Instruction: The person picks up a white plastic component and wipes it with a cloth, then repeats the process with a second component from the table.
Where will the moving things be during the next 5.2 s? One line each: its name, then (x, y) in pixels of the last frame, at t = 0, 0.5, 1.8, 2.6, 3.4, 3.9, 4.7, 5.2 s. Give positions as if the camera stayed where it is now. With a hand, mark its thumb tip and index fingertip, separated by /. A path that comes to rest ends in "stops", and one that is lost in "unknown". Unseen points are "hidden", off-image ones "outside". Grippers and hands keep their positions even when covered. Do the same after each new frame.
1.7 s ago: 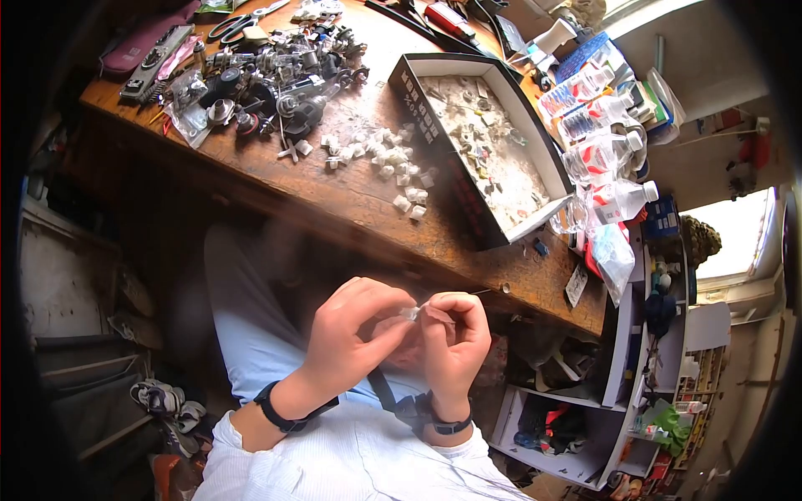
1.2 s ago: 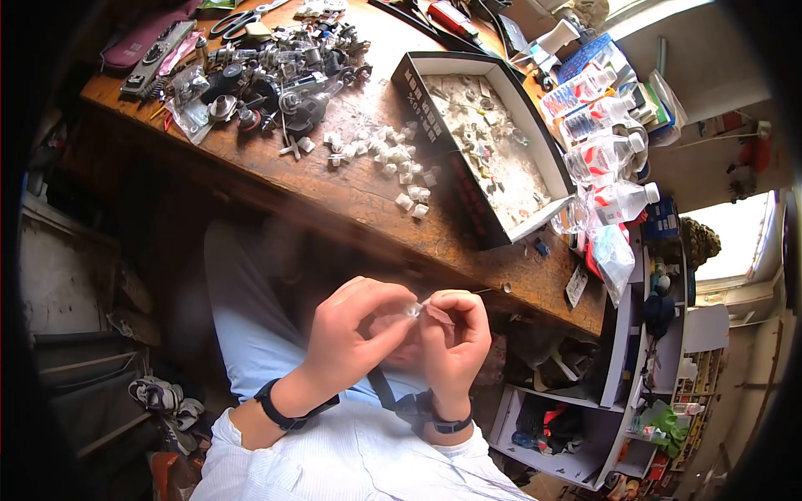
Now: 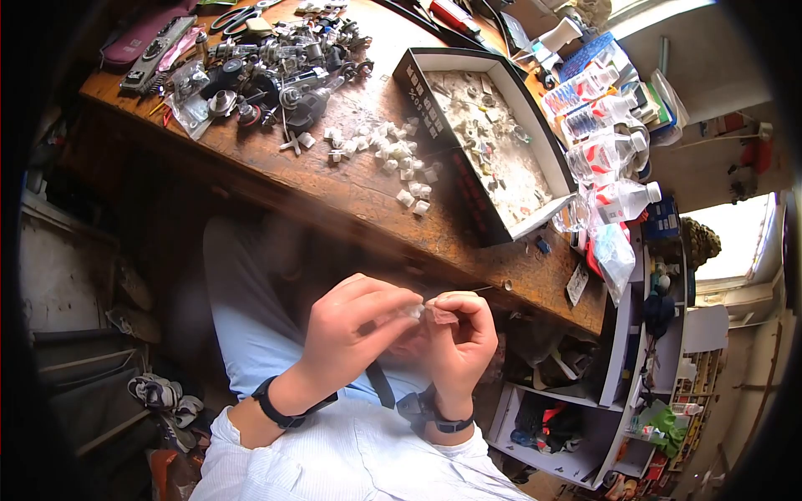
small white plastic component: (415, 312) (415, 308) (416, 314) (349, 187) (351, 169) stops
small white plastic component: (406, 198) (406, 198) (406, 198) (406, 198) (415, 242) (432, 315) (421, 307) (415, 296)
pinkish-brown cloth: (412, 339) (408, 345) (433, 314) (409, 327) (413, 324) (422, 340) (413, 338) (413, 333)
thin metal rod: (479, 289) (479, 290) hidden (487, 291) (499, 288) (496, 289) (489, 291) (490, 289)
left hand: (404, 320)/(412, 300) (405, 319)/(409, 300) (405, 323)/(407, 305) (337, 198)/(342, 180) (404, 252)/(405, 234) (422, 321)/(430, 306) (408, 317)/(412, 302) (402, 308)/(410, 282)
right hand: (431, 311)/(440, 305) (424, 313)/(436, 307) (439, 300)/(446, 292) (439, 316)/(443, 308) (446, 304)/(453, 298) (441, 313)/(451, 304) (431, 307)/(438, 302) (436, 306)/(445, 300)

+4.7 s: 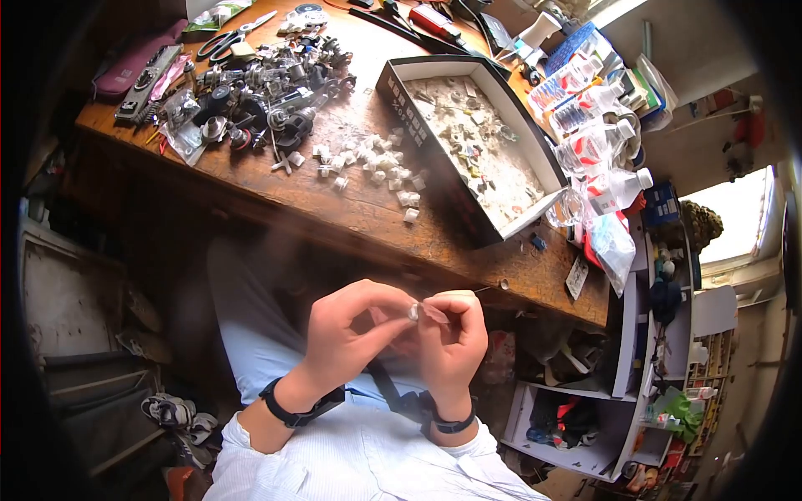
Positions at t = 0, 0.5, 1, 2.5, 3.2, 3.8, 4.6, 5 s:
small white plastic component: (414, 311) (408, 301) (414, 311) (397, 309) (389, 301) (376, 293) (396, 315) (387, 309)
pinkish-brown cloth: (409, 341) (408, 336) (410, 341) (413, 334) (405, 328) (406, 327) (394, 350) (409, 344)
thin metal rod: (479, 291) (479, 289) (479, 291) hidden hidden hidden (461, 295) (468, 291)
left hand: (402, 321)/(404, 306) (395, 313)/(401, 288) (398, 323)/(414, 298) (384, 310)/(396, 292) (370, 305)/(383, 287) (360, 297)/(371, 281) (377, 314)/(389, 297) (370, 308)/(380, 292)
right hand: (424, 310)/(430, 304) (428, 309)/(437, 302) (427, 310)/(437, 304) (444, 304)/(450, 302) (432, 312)/(425, 300) (440, 307)/(438, 308) (419, 320)/(410, 319) (419, 322)/(422, 313)

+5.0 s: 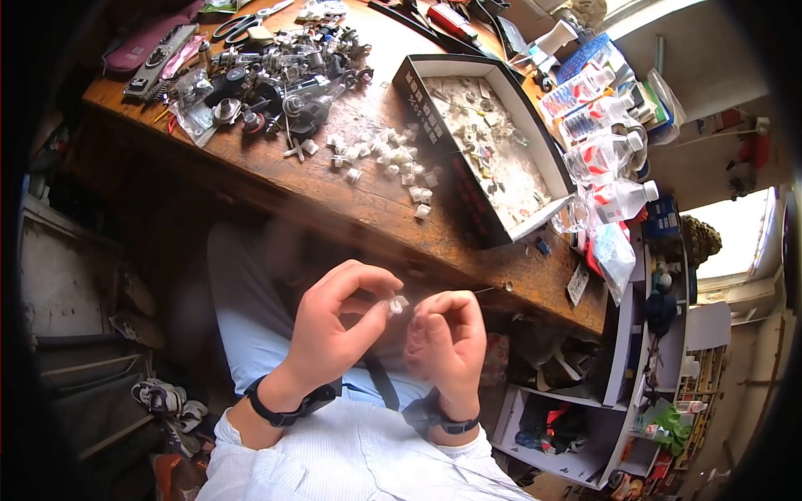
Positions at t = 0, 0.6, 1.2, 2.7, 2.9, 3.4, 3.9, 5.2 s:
small white plastic component: (397, 304) (411, 314) stops
pinkish-brown cloth: (417, 341) (407, 347) (407, 348) (440, 336) (427, 344) (421, 343) (409, 350) (411, 348)
left hand: (380, 302)/(392, 286) (391, 314)/(409, 302) (392, 311)/(399, 305) (405, 331)/(407, 312) (404, 326)/(403, 307) (406, 326)/(406, 307) (398, 323)/(406, 305) (406, 324)/(413, 301)
right hand: (428, 319)/(431, 310) (425, 311)/(435, 308) (419, 312)/(431, 314) (464, 303)/(471, 309) (438, 314)/(448, 314) (434, 311)/(443, 308) (416, 316)/(431, 311) (427, 315)/(433, 313)

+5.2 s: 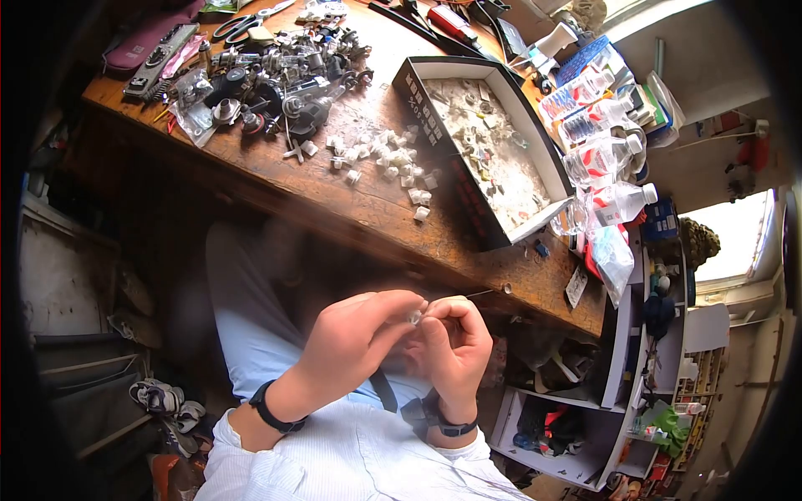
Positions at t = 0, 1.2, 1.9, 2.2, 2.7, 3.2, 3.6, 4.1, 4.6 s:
left hand: (405, 326)/(412, 304) (402, 318)/(407, 287) (397, 314)/(402, 289) (398, 313)/(403, 289) (402, 322)/(404, 292) (401, 317)/(404, 290) (400, 317)/(404, 290) (404, 326)/(406, 294) (402, 321)/(406, 301)

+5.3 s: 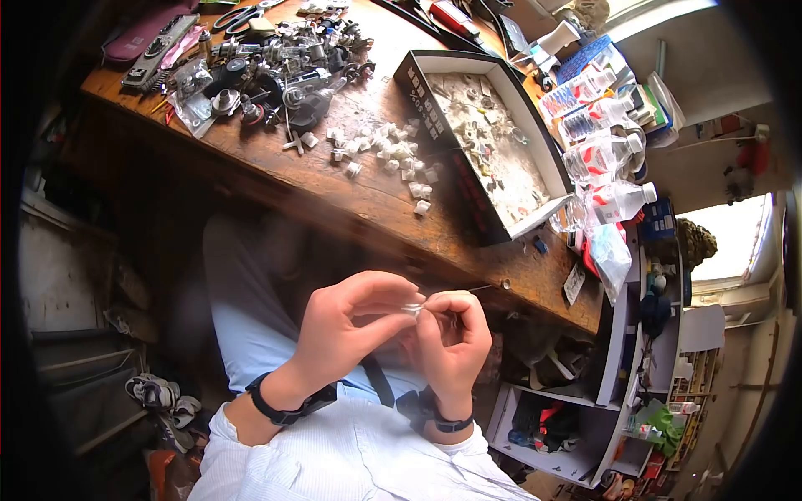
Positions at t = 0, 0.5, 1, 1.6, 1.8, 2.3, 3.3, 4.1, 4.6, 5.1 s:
small white plastic component: (412, 308) (412, 309) (419, 325) (422, 326) (423, 329) (418, 315) stops
pinkish-brown cloth: (410, 343) (416, 343) (430, 367) (429, 365) (428, 361) (430, 359) (416, 345) (419, 349) stops
left hand: (402, 319)/(406, 288) (400, 320)/(412, 293) (406, 331)/(418, 321) (409, 332)/(417, 316) (407, 330)/(421, 313) (410, 318)/(416, 298) stops
right hand: (421, 312)/(431, 307) (426, 315)/(438, 311) (435, 324)/(437, 320) (436, 324)/(442, 318) (436, 323)/(444, 317) (440, 317)/(447, 313) (428, 314)/(432, 310) (427, 317)/(436, 314) stops

